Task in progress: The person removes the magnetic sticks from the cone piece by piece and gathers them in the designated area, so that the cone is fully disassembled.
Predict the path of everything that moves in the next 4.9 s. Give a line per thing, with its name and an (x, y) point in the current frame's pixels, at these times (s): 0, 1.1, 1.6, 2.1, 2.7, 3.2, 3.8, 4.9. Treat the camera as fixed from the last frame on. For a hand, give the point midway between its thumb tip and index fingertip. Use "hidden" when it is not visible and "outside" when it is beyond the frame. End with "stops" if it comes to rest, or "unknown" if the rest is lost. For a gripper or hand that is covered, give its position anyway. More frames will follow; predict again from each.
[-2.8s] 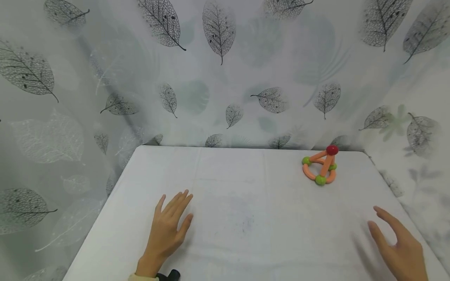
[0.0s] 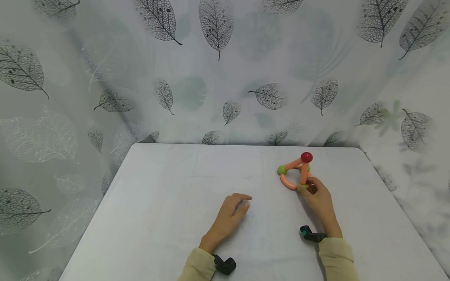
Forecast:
orange ring with three green balls: (295, 176) (271, 187) (265, 194) (260, 197) stops
red magnetic ball: (307, 157) (278, 167) (267, 175) stops
straight orange magnetic stick: (304, 173) (282, 182) (273, 187) (269, 190) (269, 190) hidden hidden hidden
straight orange magnetic stick: (293, 164) (267, 180) (259, 190) (255, 193) stops
left hand: (252, 201) (254, 191) (257, 193) stops
right hand: (304, 183) (284, 189) (275, 193) (271, 194) (269, 176) (263, 180) stops

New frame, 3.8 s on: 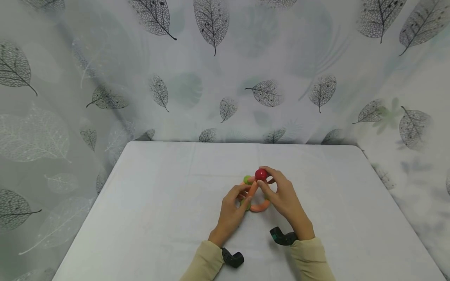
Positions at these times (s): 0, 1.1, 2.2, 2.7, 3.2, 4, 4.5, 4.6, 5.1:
red magnetic ball: (261, 175) (261, 175) (266, 171) (276, 169) (282, 173) (280, 180) stops
right hand: (261, 177) (261, 176) (266, 171) (276, 170) (283, 173) (281, 181) stops

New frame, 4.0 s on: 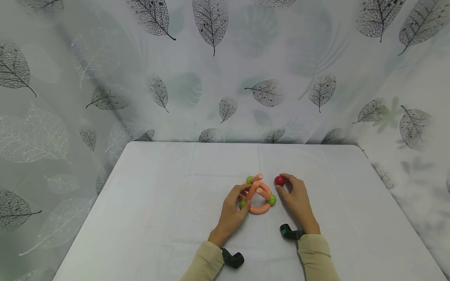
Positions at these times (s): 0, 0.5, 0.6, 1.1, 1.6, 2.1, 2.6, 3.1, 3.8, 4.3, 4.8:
straight orange magnetic stick: (264, 194) (264, 193) (264, 193) (264, 194) (264, 194) (264, 194) (264, 194) (265, 194) (276, 194) (285, 196) (289, 200)
right hand: (281, 181) (281, 181) (281, 181) (281, 181) (282, 179) (284, 174) (273, 182) (264, 196) (276, 195) (284, 195) (289, 199)

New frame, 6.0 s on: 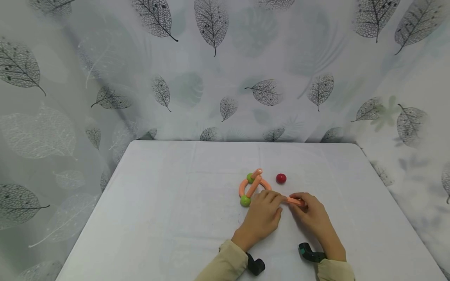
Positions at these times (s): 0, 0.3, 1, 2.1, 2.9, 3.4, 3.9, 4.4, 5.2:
orange ring with three green balls: (256, 193) (256, 192) (255, 192) (254, 193) (253, 194) (251, 195) (250, 195) (249, 194) (246, 193)
straight orange magnetic stick: (291, 201) (292, 200) (290, 201) (293, 200) (303, 184) (298, 183) stops
straight orange magnetic stick: (257, 173) (257, 174) (256, 174) (256, 174) (256, 177) (258, 179) (259, 181) (258, 180) (256, 183)
straight orange magnetic stick: (254, 187) (253, 187) (253, 187) (252, 187) (248, 188) (246, 187) (245, 184) (244, 183) hidden
left hand: (285, 204) (287, 202) (280, 197) (278, 198) (274, 203) (269, 208) (259, 212) (262, 207) (255, 203)
right hand: (294, 202) (294, 202) (292, 201) (297, 203) (307, 186) (302, 184) (302, 184) (302, 185) (298, 181)

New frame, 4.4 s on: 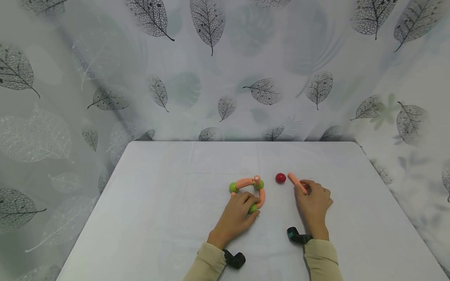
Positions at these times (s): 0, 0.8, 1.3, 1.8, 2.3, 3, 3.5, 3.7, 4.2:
straight orange magnetic stick: (257, 180) (256, 183) (256, 183) (255, 182) (263, 182) (272, 188) stops
left hand: (261, 207) (254, 203) (259, 202) (258, 202) (258, 200) (255, 198) (264, 192) stops
right hand: (302, 184) (297, 181) (272, 184) (257, 184) (262, 184) (272, 188) stops

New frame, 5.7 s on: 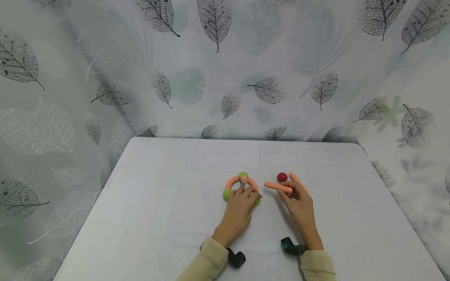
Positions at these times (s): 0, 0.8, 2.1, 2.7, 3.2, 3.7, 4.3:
orange ring with three green balls: (242, 191) (238, 193) (239, 193) (245, 199) (247, 203) (247, 206) (246, 207)
left hand: (259, 200) (249, 205) (231, 193) (233, 193) (238, 187) (240, 189) (240, 190)
right hand: (282, 189) (283, 194) (257, 185) (248, 186) (248, 187) (246, 188) (244, 189)

